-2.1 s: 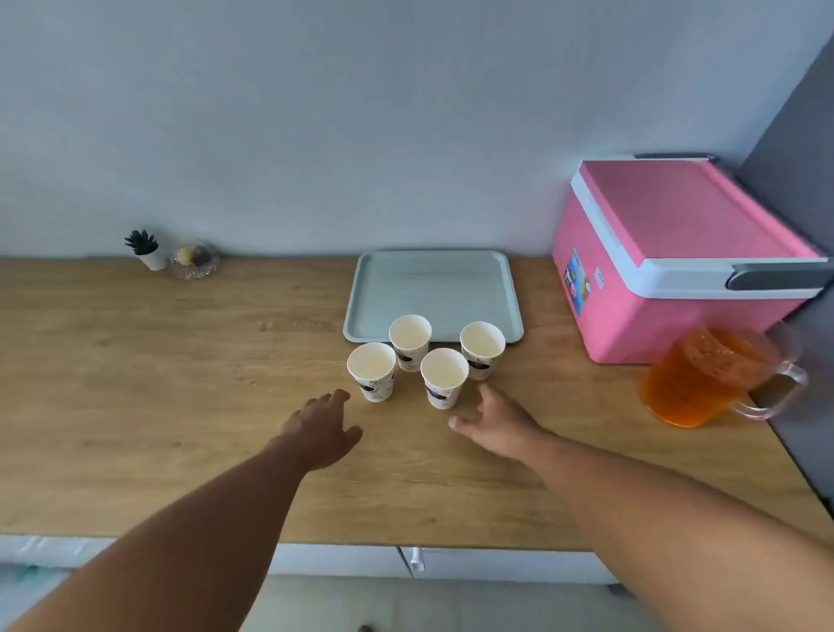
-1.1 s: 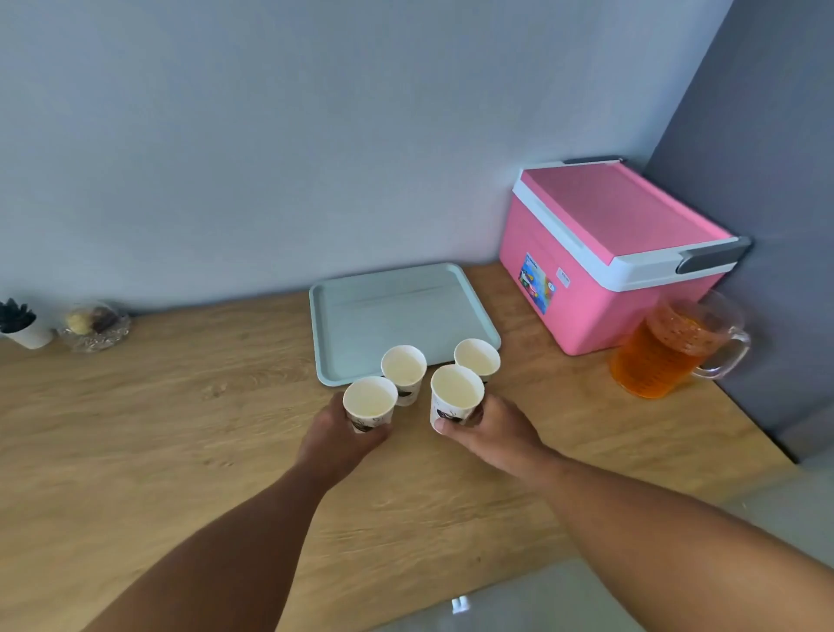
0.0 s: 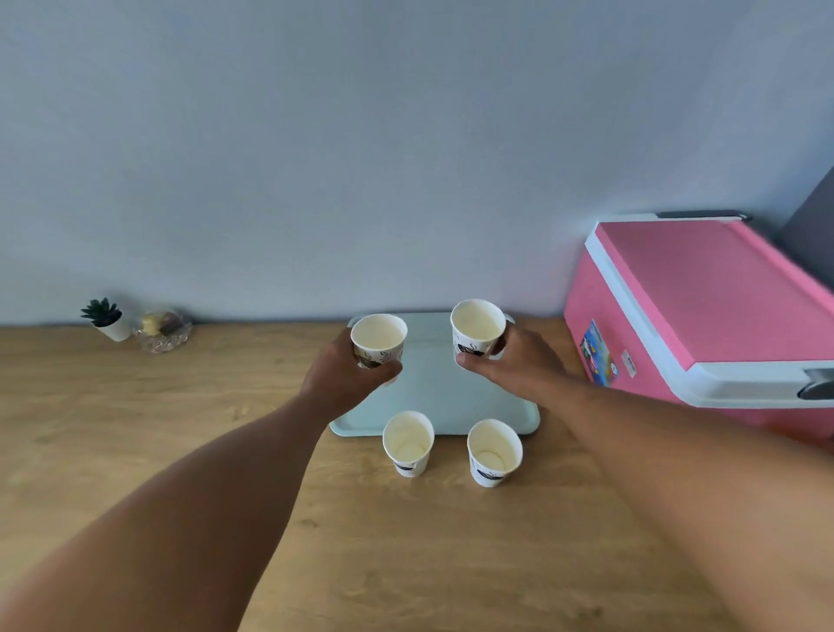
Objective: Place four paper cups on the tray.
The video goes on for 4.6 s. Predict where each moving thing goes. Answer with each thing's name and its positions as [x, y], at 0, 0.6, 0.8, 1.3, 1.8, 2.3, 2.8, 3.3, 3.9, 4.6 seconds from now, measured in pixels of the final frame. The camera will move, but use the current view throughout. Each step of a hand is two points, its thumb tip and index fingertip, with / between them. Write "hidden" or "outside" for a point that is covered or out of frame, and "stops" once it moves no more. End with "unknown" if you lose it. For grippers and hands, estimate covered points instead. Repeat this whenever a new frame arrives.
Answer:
white paper cup: [379, 341] [401, 332] [402, 329] [402, 335] stops
white paper cup: [477, 328] [465, 338] [459, 331] stops
white paper cup: [408, 443] [408, 443] [408, 443] [408, 443] [408, 443] [408, 443] [416, 432] [386, 385] [403, 379] [402, 378]
white paper cup: [494, 452] [494, 452] [494, 452] [494, 452] [494, 452] [494, 452] [478, 438] [474, 384] [462, 378] [457, 377]
left hand: [398, 369]/[376, 338] [417, 353]/[393, 335] [416, 350]/[395, 333] [418, 354]/[396, 336] [378, 377]/[368, 349] [364, 456]/[364, 406] [421, 460]/[406, 416] [399, 411]/[376, 378] [415, 404]/[391, 377] [374, 434]/[372, 413]
right hand: [457, 358]/[480, 342] [454, 362]/[467, 343] [445, 353]/[460, 339] [441, 350]/[461, 339] [482, 368]/[491, 356] [543, 461]/[521, 406] [467, 468]/[484, 428] [456, 407]/[478, 381] [443, 403]/[463, 382] [479, 440]/[501, 414]

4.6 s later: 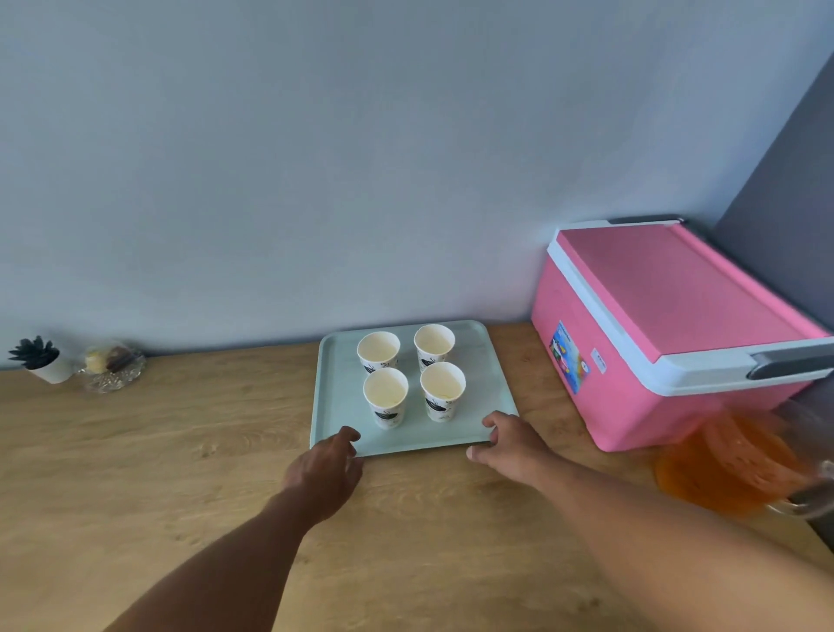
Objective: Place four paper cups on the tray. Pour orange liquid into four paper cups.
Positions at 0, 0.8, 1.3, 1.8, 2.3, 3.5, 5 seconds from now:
clear measuring pitcher: [740, 464] [740, 464] [740, 464] [740, 464] [734, 464] [731, 468] [502, 463]
left hand: [361, 456]/[357, 435] [459, 504]/[465, 479] [567, 490]/[568, 460] [669, 516]/[655, 460] [740, 526]/[697, 442] [751, 538]/[708, 447] [377, 432]/[355, 410]
right hand: [466, 450]/[484, 421] [576, 558]/[603, 536] [719, 592]/[754, 572] outside outside outside/[816, 531] [554, 458]/[544, 521]

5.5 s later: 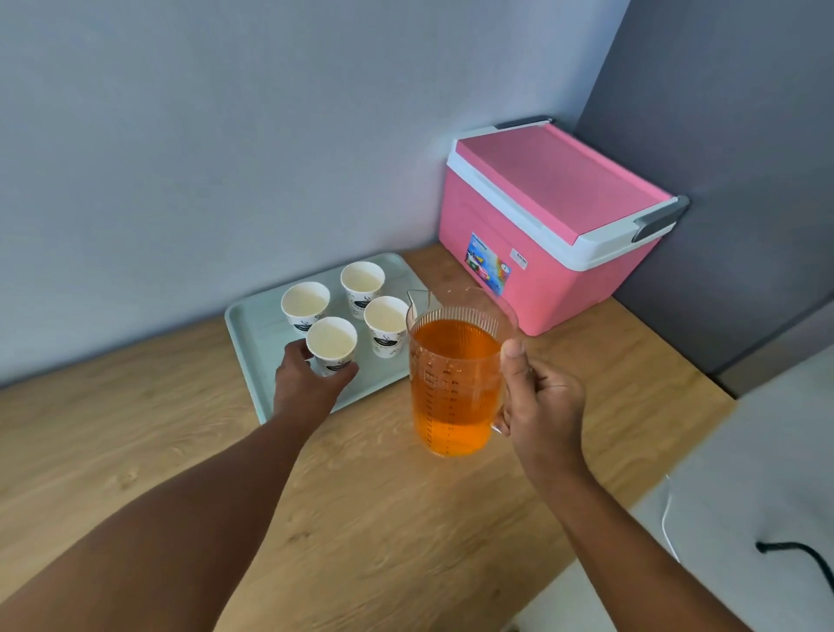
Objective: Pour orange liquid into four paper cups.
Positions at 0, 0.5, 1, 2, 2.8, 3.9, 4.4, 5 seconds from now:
white paper cup: [331, 345] [368, 363] [481, 387] [520, 399] [557, 420] [540, 422] [423, 409] [341, 364]
clear measuring pitcher: [457, 373] [516, 411] [636, 440] [663, 485] [723, 518] [704, 510] [558, 483] [457, 427]
left hand: [356, 365]/[311, 346] [396, 380]/[350, 365] [514, 414]/[464, 378] [539, 439]/[511, 381] [580, 463]/[549, 399] [564, 461]/[528, 402] [448, 439]/[410, 403] [366, 385]/[325, 358]
right hand: [511, 346]/[515, 405] [567, 372]/[559, 414] [677, 381]/[650, 366] [675, 409]/[665, 400] [725, 430]/[705, 417] [685, 423]/[678, 411] [545, 395]/[548, 392] [503, 353]/[496, 351]

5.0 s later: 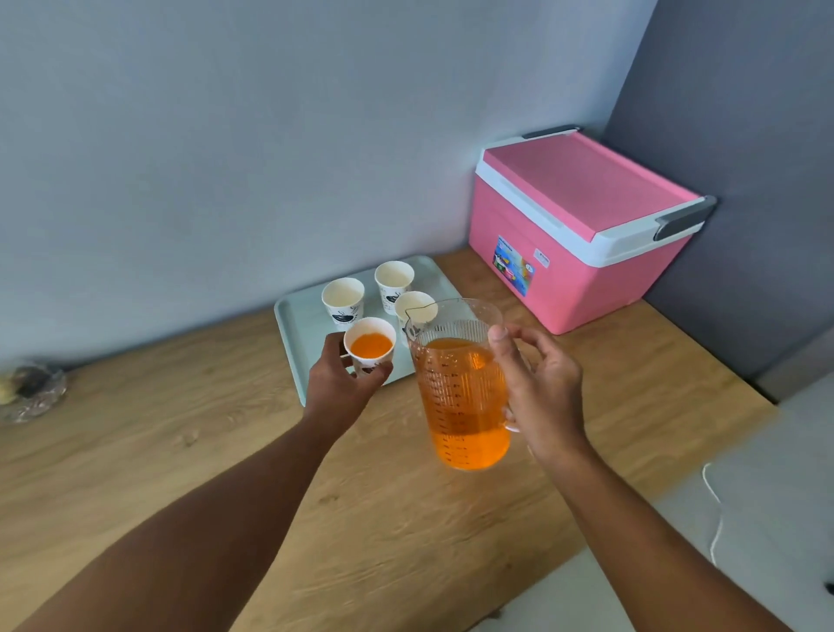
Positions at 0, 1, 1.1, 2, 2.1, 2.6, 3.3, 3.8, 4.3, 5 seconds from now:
white paper cup: [370, 345] [359, 332] stops
white paper cup: [416, 314] [416, 314] [416, 314] [414, 314] [414, 312] [454, 339] [486, 376] [537, 395] [588, 412] [539, 391]
clear measuring pitcher: [461, 384] [486, 355] [494, 356] [581, 350] [579, 350] [555, 377] [598, 433] [665, 465] [733, 495] [662, 465]
left hand: [391, 363]/[357, 339] [379, 357]/[341, 338] [375, 359]/[336, 348] [445, 324]/[397, 322] [442, 321]/[400, 317] [473, 356]/[439, 337] [510, 399]/[472, 368] [559, 425]/[523, 385] [608, 443]/[575, 398] [560, 417]/[526, 381]
right hand: [503, 322]/[502, 327] [540, 309]/[532, 316] [552, 306]/[541, 315] [634, 315]/[631, 313] [632, 316]/[627, 314] [583, 319]/[584, 328] [579, 347]/[588, 355] [639, 373]/[648, 372] [707, 393]/[714, 390] [651, 376]/[656, 383]

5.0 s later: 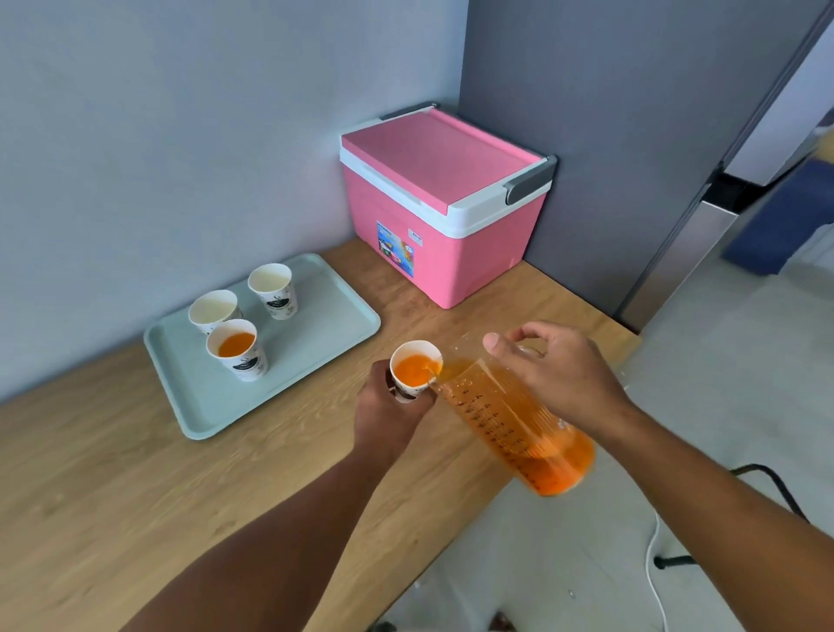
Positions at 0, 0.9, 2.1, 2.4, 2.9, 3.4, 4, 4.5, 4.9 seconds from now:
white paper cup: [214, 310] [214, 310] [214, 310] [214, 310] [214, 310] [212, 311] [150, 338] [234, 420] [329, 399]
white paper cup: [414, 369] [303, 330] [288, 314] stops
clear measuring pitcher: [513, 414] [382, 350] [377, 317] [372, 322] [348, 350] [328, 365] [307, 377] [325, 409] [420, 416]
left hand: [439, 389]/[405, 361] [328, 337]/[291, 331] [320, 320]/[280, 318] [322, 352]/[282, 340] [162, 379]/[149, 370] [230, 353]/[198, 315] [184, 357]/[143, 341] [261, 452]/[220, 413] [351, 431]/[313, 389]
right hand: [489, 335]/[505, 339] [407, 281]/[415, 295] [407, 265]/[412, 272] [399, 267]/[405, 276] [374, 296]/[383, 302] [357, 315]/[367, 317] [331, 323]/[346, 324] [336, 339]/[350, 339] [399, 348]/[415, 349]

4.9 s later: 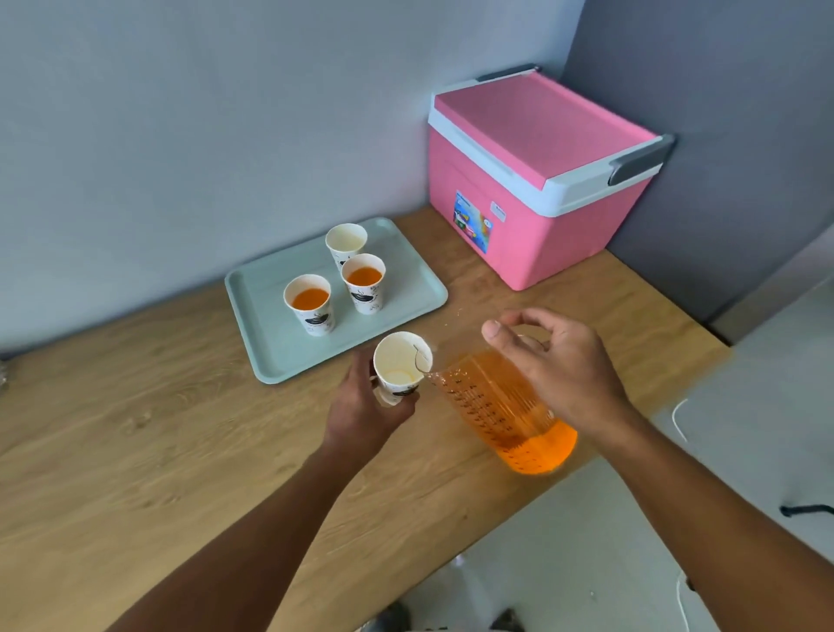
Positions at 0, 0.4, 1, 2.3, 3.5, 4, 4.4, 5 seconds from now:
white paper cup: [401, 365] [458, 363] [504, 372] [549, 386] [319, 366] [235, 305] [271, 264] [295, 259]
clear measuring pitcher: [502, 397] [574, 407] [626, 423] [689, 443] [431, 371] [404, 338] [422, 322] [419, 316]
left hand: [418, 399]/[385, 353] [467, 399]/[439, 348] [513, 411]/[486, 355] [561, 421]/[531, 366] [347, 392]/[307, 361] [270, 325]/[228, 306] [295, 285]/[263, 268] [309, 285]/[291, 263]
right hand: [491, 325]/[503, 329] [557, 327]/[566, 331] [605, 336]/[613, 336] [654, 346]/[662, 350] [450, 293]/[457, 306] [430, 270]/[440, 280] [453, 267]/[462, 274] [454, 266]/[463, 274]

